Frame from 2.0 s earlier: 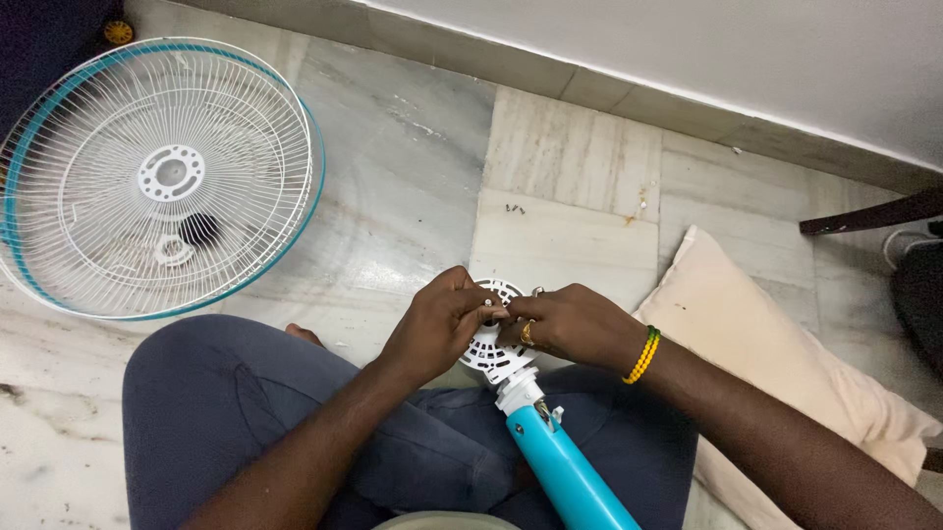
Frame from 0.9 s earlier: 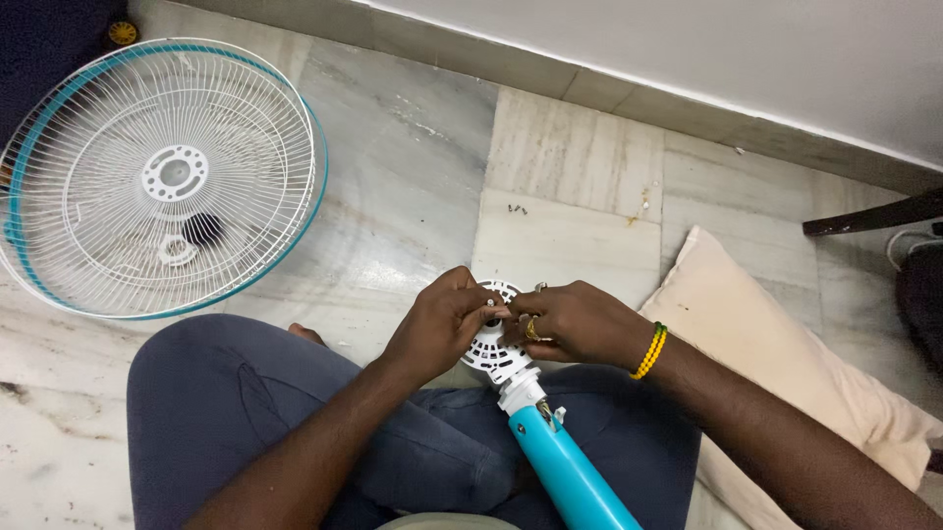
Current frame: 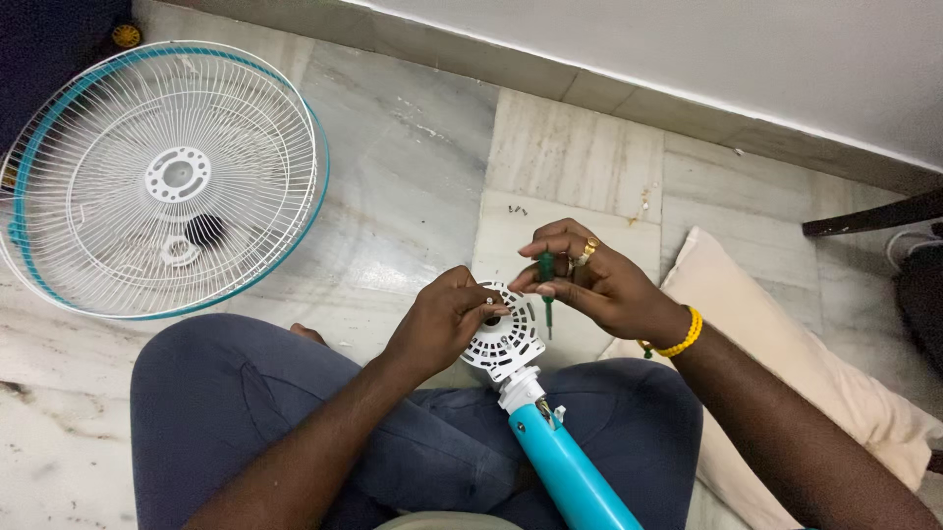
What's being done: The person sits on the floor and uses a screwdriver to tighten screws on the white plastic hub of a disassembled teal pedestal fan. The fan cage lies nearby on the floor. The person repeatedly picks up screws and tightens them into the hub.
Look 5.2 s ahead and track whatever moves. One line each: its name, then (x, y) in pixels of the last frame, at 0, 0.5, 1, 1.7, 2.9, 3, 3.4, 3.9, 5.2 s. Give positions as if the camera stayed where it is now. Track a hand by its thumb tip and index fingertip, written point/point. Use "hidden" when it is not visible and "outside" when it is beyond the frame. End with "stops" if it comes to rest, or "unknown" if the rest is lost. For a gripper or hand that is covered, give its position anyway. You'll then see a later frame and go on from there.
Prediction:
green screwdriver: (547, 287) (526, 295) (524, 297) (524, 298) (518, 318) (516, 320) (514, 321) (512, 322) (509, 329)
right hand: (547, 290)/(525, 258) (528, 303)/(523, 278) (524, 306)/(520, 281) (520, 306)/(517, 278) (530, 322)/(528, 303) (528, 324)/(529, 305) (528, 328)/(529, 311) (524, 321)/(521, 308) (527, 338)/(516, 318)

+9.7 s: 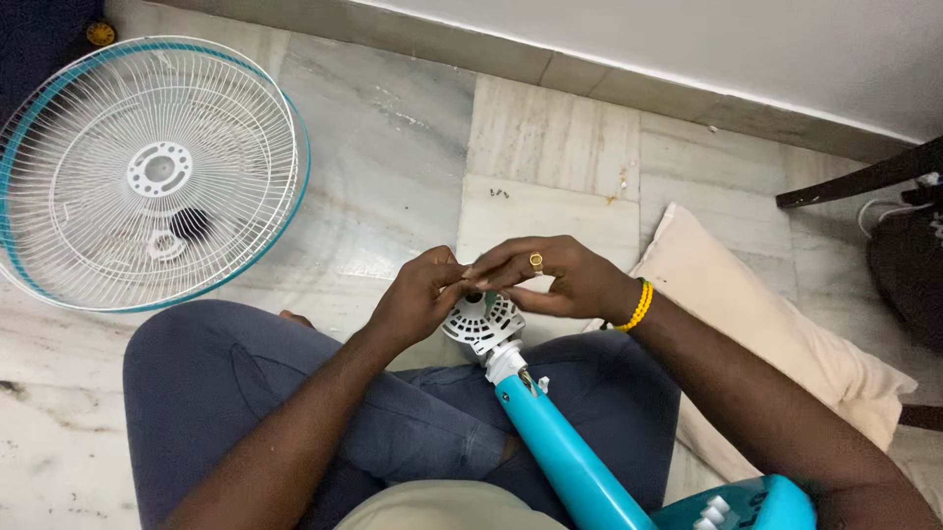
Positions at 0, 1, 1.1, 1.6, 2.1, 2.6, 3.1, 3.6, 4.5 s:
right hand: (505, 299)/(486, 291) (490, 307)/(479, 284) (493, 307)/(467, 290) (498, 303)/(477, 283) (515, 281)/(495, 276) (486, 317)/(512, 295) (511, 299)/(506, 293) (513, 298)/(521, 298) (505, 300)/(517, 300)

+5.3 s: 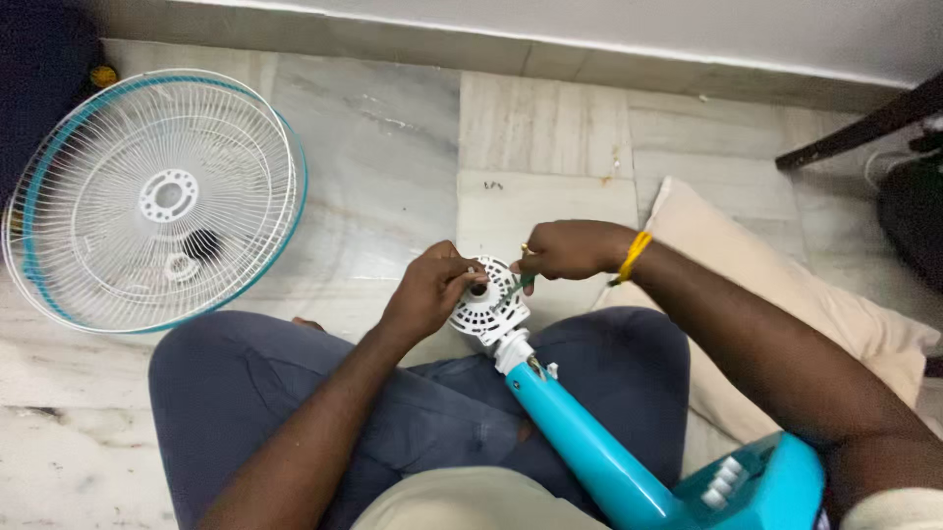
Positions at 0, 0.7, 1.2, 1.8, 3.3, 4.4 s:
teal fan body with white hub: (532, 381) (519, 364) (516, 351) (522, 354) (550, 385) (553, 383)
green screwdriver: (523, 281) (509, 170) (513, 158) (511, 170) (496, 253) (510, 256)
left hand: (476, 277)/(483, 271) (453, 263)/(464, 260) (462, 245)/(470, 250) (476, 267)/(479, 261) (483, 309)/(491, 303) (497, 305)/(496, 294)
right hand: (515, 269)/(545, 278) (510, 188)/(504, 185) (507, 190)/(511, 175) (513, 190)/(508, 189) (506, 274)/(494, 278) (521, 285)/(510, 277)

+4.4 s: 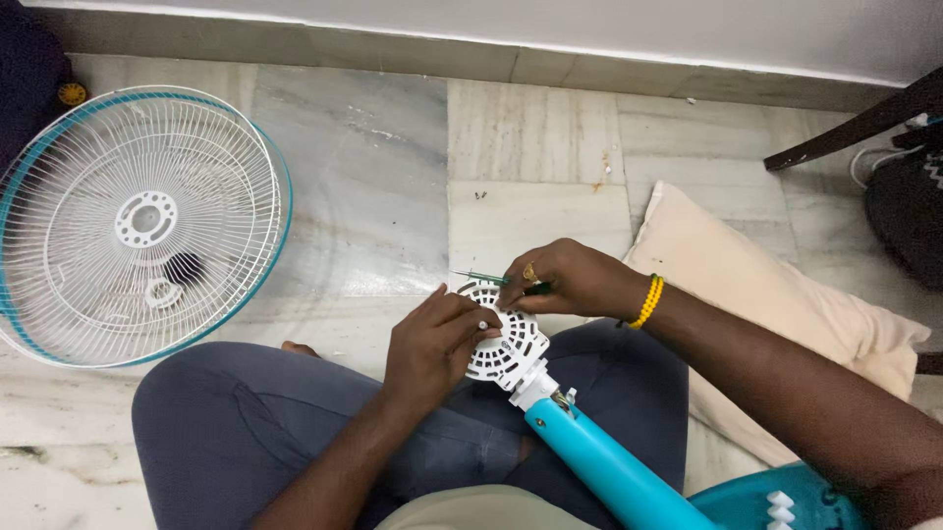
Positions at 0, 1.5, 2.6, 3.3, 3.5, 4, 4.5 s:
green screwdriver: (504, 281) (504, 300) (497, 284) (541, 270) (527, 274) (523, 288) hidden
right hand: (517, 312)/(505, 303) (525, 326)/(515, 316) (515, 321)/(514, 311) (533, 282)/(504, 268) (529, 295)/(511, 259) (528, 311)/(501, 276) (529, 319)/(498, 306)

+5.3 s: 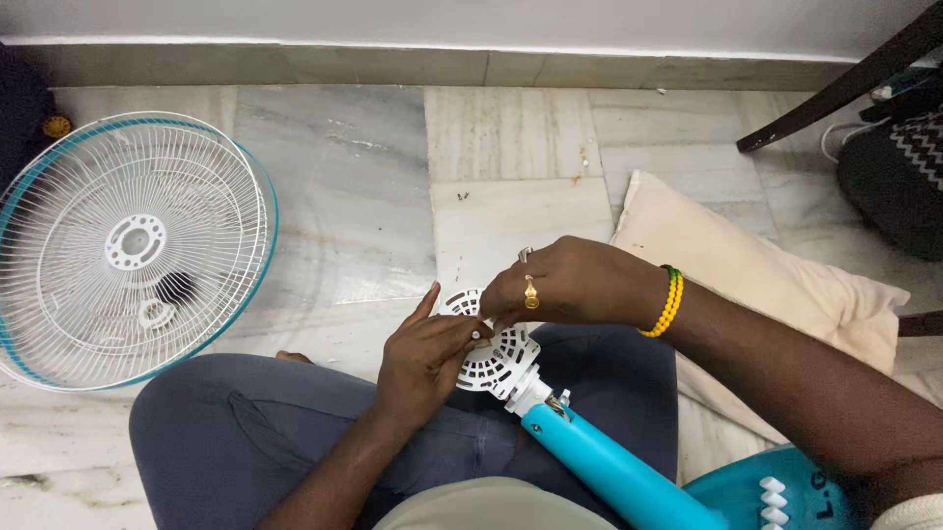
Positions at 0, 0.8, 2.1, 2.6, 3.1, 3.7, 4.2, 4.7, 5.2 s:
left hand: (467, 342)/(484, 320) (466, 341)/(480, 323) (466, 345)/(483, 326) (466, 344)/(481, 325) (465, 347)/(476, 330) (461, 350)/(473, 334) stops
right hand: (509, 328)/(491, 309) (499, 334)/(488, 318) (499, 324)/(488, 299) (490, 332)/(499, 309) (499, 329)/(484, 321) (495, 338)/(489, 323) (496, 346)/(483, 322) (497, 338)/(477, 311) (497, 335)/(477, 308)

